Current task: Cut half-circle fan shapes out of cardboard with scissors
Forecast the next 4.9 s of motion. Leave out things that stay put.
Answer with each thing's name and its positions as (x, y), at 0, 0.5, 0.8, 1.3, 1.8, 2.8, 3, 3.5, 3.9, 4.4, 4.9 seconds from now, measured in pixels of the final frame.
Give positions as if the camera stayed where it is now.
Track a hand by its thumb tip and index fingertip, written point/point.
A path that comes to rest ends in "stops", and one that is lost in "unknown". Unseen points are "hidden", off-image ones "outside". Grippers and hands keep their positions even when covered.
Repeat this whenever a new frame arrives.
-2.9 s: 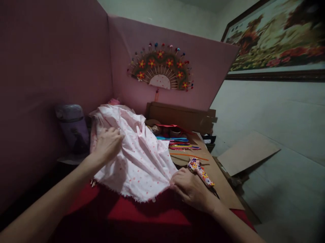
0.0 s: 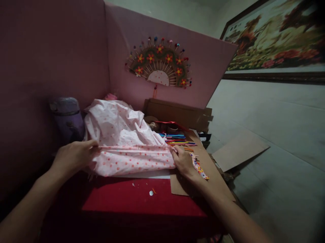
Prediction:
left hand: (97, 152)/(97, 152) (139, 182)/(146, 169) (135, 181)/(140, 169) (137, 186)/(143, 170) (157, 157)/(158, 154) (162, 159)/(161, 164) (163, 159)/(161, 163) (157, 150)/(158, 151) (157, 147)/(159, 148) (157, 147)/(159, 146) (163, 160)/(163, 162)
right hand: (170, 149)/(171, 153) (167, 151)/(169, 152) (171, 150)/(172, 150) (174, 153)/(176, 156) (172, 148)/(174, 155) (177, 138)/(175, 140) (183, 140)/(181, 142) (185, 142)/(183, 142) (175, 160)/(175, 154) (181, 157)/(179, 154) (168, 147)/(169, 146)

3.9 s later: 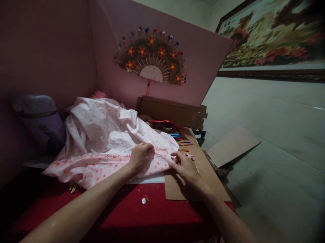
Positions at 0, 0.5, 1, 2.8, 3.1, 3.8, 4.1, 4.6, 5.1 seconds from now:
left hand: (150, 149)/(153, 150) (150, 149)/(152, 148) (157, 163)/(157, 164) (150, 155)/(152, 155) (150, 155)/(152, 155) (149, 157)/(149, 158) stops
right hand: (169, 162)/(170, 156) (175, 159)/(174, 155) (162, 148)/(164, 147) (178, 130)/(180, 128) unknown

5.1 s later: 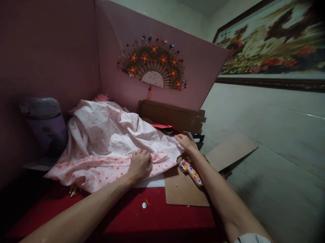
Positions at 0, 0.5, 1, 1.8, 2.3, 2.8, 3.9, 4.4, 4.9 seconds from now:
pink dotted cloth: (112, 146) (111, 146) (112, 146) (121, 149) (119, 149) (117, 147) (116, 148) (115, 148) (113, 148)
left hand: (150, 161)/(150, 163) (150, 161)/(150, 162) (147, 156)/(148, 155) (69, 167)/(70, 167) unknown
right hand: (176, 138)/(175, 139) (178, 135)/(178, 134) (152, 162)/(152, 164) (157, 170)/(155, 171) (156, 171)/(156, 173) (164, 165)/(159, 163) (157, 170)/(154, 170) (169, 157)/(169, 159) (166, 156)/(167, 158)

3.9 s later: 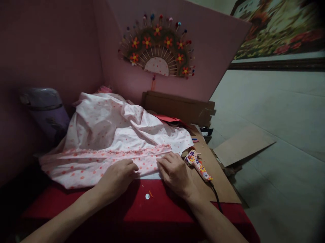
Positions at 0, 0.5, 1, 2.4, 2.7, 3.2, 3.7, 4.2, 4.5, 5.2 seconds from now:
pink dotted cloth: (114, 139) (112, 139) (112, 139) (109, 140) (109, 140) (109, 140) (109, 140) (109, 140) (107, 143) (103, 142)
left hand: (135, 170)/(134, 176) (138, 179)/(135, 184) (147, 152)/(150, 149) (154, 195)/(151, 165) (129, 193)/(130, 171) (100, 180)/(99, 178) (132, 183)/(137, 165) (159, 167)/(159, 167) (162, 158)/(162, 159) (147, 137)/(144, 146)
right hand: (160, 163)/(157, 162) (173, 150)/(173, 151) (170, 149)/(172, 151) (156, 170)/(150, 159) (151, 176)/(149, 161) (148, 178)/(144, 164) (155, 164)/(154, 152) (170, 164)/(165, 159) (168, 158)/(165, 154) (174, 158)/(172, 143)

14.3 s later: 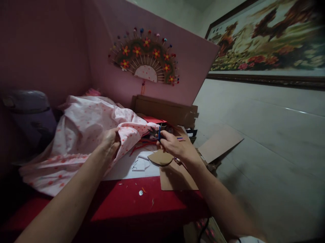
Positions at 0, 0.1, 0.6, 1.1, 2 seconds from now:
cardboard half-circle: (160, 158) (160, 159) (149, 159) (138, 159) (127, 162)
blue pen: (159, 134) (162, 140) (162, 147) (138, 137) (157, 154)
small dark cutting tool: (154, 134) (156, 139) (158, 146) (168, 134) (190, 136)
left hand: (124, 130)/(125, 125) (127, 131)/(128, 127) (158, 142)/(155, 142) (140, 129)/(142, 135) (162, 153)/(159, 155)
right hand: (161, 140)/(157, 140) (162, 146)/(161, 146) (164, 151)/(159, 150) (168, 137)/(167, 136) (185, 138)/(183, 138)

